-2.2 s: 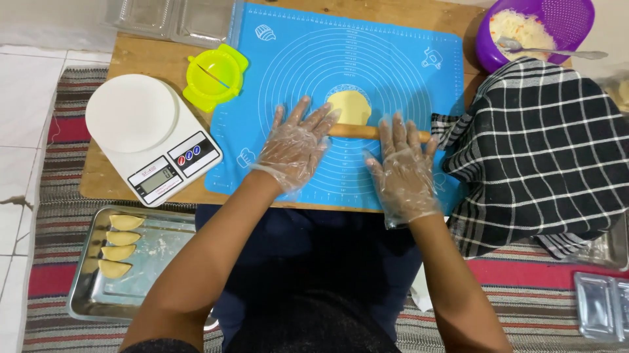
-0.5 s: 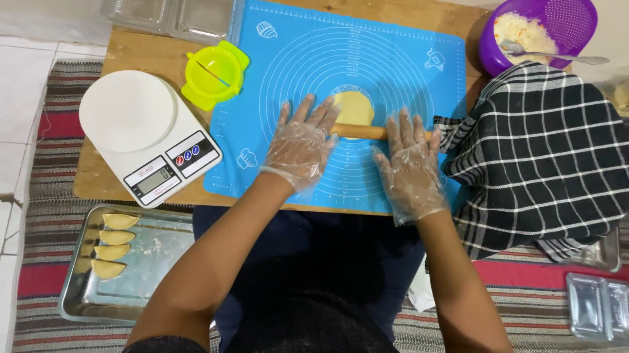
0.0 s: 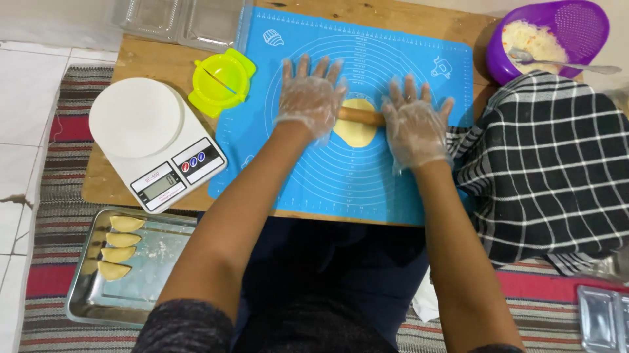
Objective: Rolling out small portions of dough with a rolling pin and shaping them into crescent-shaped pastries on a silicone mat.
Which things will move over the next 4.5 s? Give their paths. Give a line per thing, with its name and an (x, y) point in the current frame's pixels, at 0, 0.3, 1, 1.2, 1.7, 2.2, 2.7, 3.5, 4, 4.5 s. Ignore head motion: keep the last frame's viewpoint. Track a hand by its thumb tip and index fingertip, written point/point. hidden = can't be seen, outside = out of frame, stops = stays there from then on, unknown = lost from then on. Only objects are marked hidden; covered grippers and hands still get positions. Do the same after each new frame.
wooden rolling pin: (362, 117) (361, 106) (361, 126) (360, 134) (362, 146) (357, 110) (355, 101) (362, 137) (364, 140) (360, 101)
left hand: (342, 88)/(336, 62) (341, 69)/(339, 45) (333, 110)/(334, 78) (331, 123)/(333, 93) (330, 152)/(326, 118) (336, 76)/(323, 50) (336, 64)/(329, 34) (340, 148)/(339, 118) (343, 152)/(339, 119) (345, 59)/(335, 30)
right hand: (386, 110)/(390, 85) (382, 90)/(400, 66) (375, 139)/(392, 105) (375, 154)/(393, 121) (375, 173)/(388, 139) (375, 86)/(386, 59) (373, 72)/(385, 42) (378, 156)/(393, 120) (381, 159)/(393, 127) (379, 72)/(395, 44)

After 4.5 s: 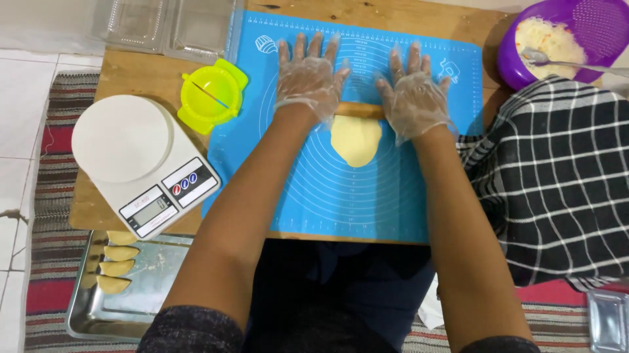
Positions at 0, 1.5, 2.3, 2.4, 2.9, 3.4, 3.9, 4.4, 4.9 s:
wooden rolling pin: (360, 110) (362, 165) (360, 121) (360, 113) (362, 99) (363, 111) (364, 108) (362, 108) (365, 103)
left hand: (344, 67)/(333, 35) (327, 185)/(332, 147) (340, 89)/(326, 60) (340, 75)/(328, 46) (339, 55)/(330, 26) (349, 84)/(338, 50) (347, 78)/(335, 45) (348, 80)/(340, 48) (342, 72)/(337, 42)
right hand: (380, 80)/(396, 49) (377, 190)/(399, 153) (380, 93)/(393, 63) (376, 81)/(387, 50) (370, 64)/(379, 39) (378, 87)/(390, 51) (380, 83)/(393, 53) (376, 80)/(391, 48) (380, 67)/(395, 36)

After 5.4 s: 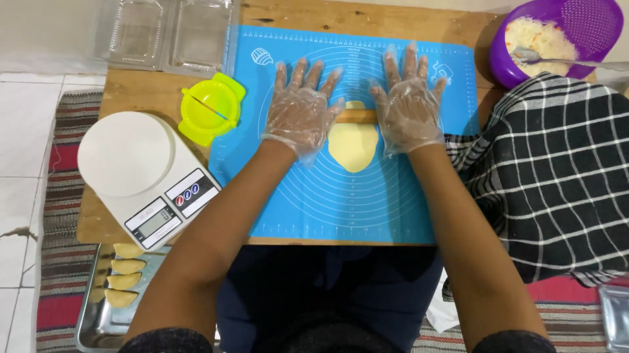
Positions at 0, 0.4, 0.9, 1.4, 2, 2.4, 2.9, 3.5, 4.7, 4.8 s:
wooden rolling pin: (356, 116) (356, 129) (357, 158) (361, 170) (360, 174) (353, 175) (458, 151) (449, 161) (431, 123) (416, 118)
flat piece of yellow dough: (353, 137) (353, 137) (353, 137) (353, 137) (353, 137) (353, 137) (349, 145) (362, 147) (373, 158) (365, 157)
left hand: (339, 101)/(334, 69) (335, 130)/(334, 102) (330, 179)/(338, 152) (330, 206)/(339, 180) (337, 201)/(329, 168) (323, 147)/(317, 153) (349, 110)/(340, 101) (361, 107)/(360, 109) (342, 132)/(334, 129) (332, 135)/(324, 133)
right hand: (372, 83)/(389, 50) (374, 118)/(386, 88) (376, 173)/(389, 132) (377, 205)/(395, 162) (378, 213)/(394, 173) (398, 195)/(383, 167) (437, 203)/(446, 180) (411, 182)/(416, 178) (403, 152)/(405, 143) (396, 148)/(397, 140)

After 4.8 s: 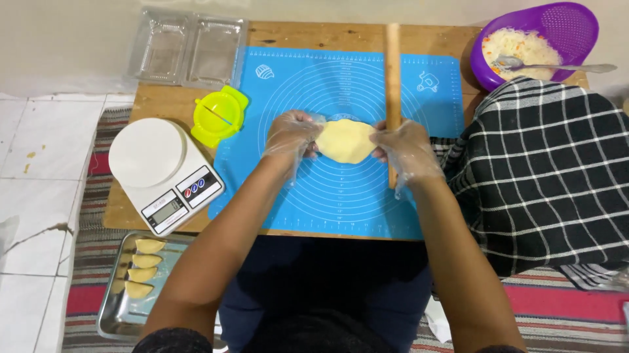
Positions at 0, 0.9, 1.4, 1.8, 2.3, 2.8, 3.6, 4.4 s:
wooden rolling pin: (393, 106) (377, 89) (387, 102) (379, 117) (380, 119) (384, 123) (377, 138) (381, 126)
flat piece of yellow dough: (346, 140) (338, 130) (340, 141) (336, 151) stops
left hand: (318, 124)/(312, 123) (307, 115)/(310, 111) (307, 125)/(308, 122) (304, 137)/(306, 136) (316, 136)/(317, 136) (330, 165)/(328, 165) (343, 159)/(334, 162) (330, 135)/(321, 148)
right hand: (377, 134)/(379, 128) (364, 116)/(370, 113) (364, 121)/(373, 119) (364, 138)/(373, 135) (366, 140)/(375, 140) (371, 147)/(382, 150) (356, 153)/(369, 157) (360, 143)/(374, 141)

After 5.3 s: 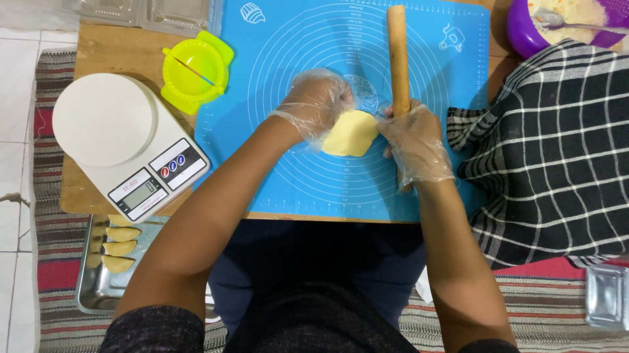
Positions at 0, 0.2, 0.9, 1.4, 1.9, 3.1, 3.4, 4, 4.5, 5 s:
wooden rolling pin: (401, 99) (402, 100) (407, 111) (364, 144) (351, 111) (360, 163) (357, 164) (342, 97) (339, 105) (341, 163)
left hand: (346, 105)/(347, 106) (348, 101)/(347, 105) (331, 144)/(334, 110) (331, 121)/(323, 76) (319, 59)/(305, 29) (323, 192)/(328, 150) (329, 189)/(321, 143) (305, 58)/(288, 22) (309, 85)/(302, 44) (304, 194)/(303, 148)
right hand: (377, 119)/(389, 120) (377, 118)/(389, 118) (395, 128)/(403, 107) (364, 150)/(357, 129) (370, 77)/(388, 38) (372, 195)/(393, 151) (380, 182)/(386, 144) (359, 54)/(366, 15) (360, 82)/(381, 39) (357, 184)/(381, 143)

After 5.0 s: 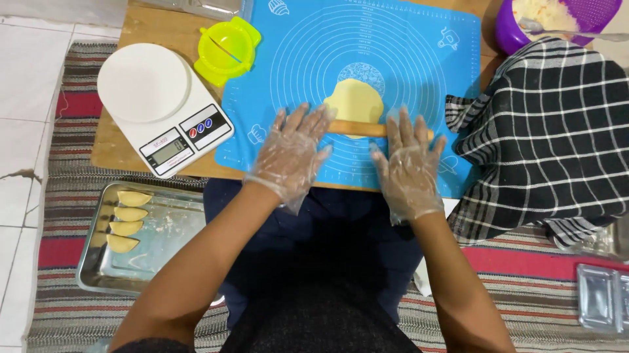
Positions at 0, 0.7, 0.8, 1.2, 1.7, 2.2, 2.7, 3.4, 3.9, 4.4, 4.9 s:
wooden rolling pin: (360, 128) (364, 98) (364, 91) (367, 79) (369, 81) (371, 106) (373, 131) (364, 88) (361, 84) (362, 106) (366, 128)
left hand: (331, 147)/(329, 113) (348, 70)/(338, 45) (349, 54)/(341, 30) (351, 31)/(346, 7) (357, 46)/(352, 16) (360, 104)/(353, 72) (353, 157)/(355, 125) (348, 55)/(334, 32) (346, 55)/(339, 26) (346, 118)/(346, 83) (347, 157)/(352, 129)
right hand: (372, 150)/(391, 118) (422, 77)/(409, 50) (384, 65)/(395, 39) (379, 41)/(392, 18) (379, 54)/(395, 20) (388, 105)/(399, 74) (386, 163)/(404, 125) (380, 62)/(388, 38) (377, 66)/(385, 34) (376, 116)/(392, 82) (378, 170)/(400, 128)

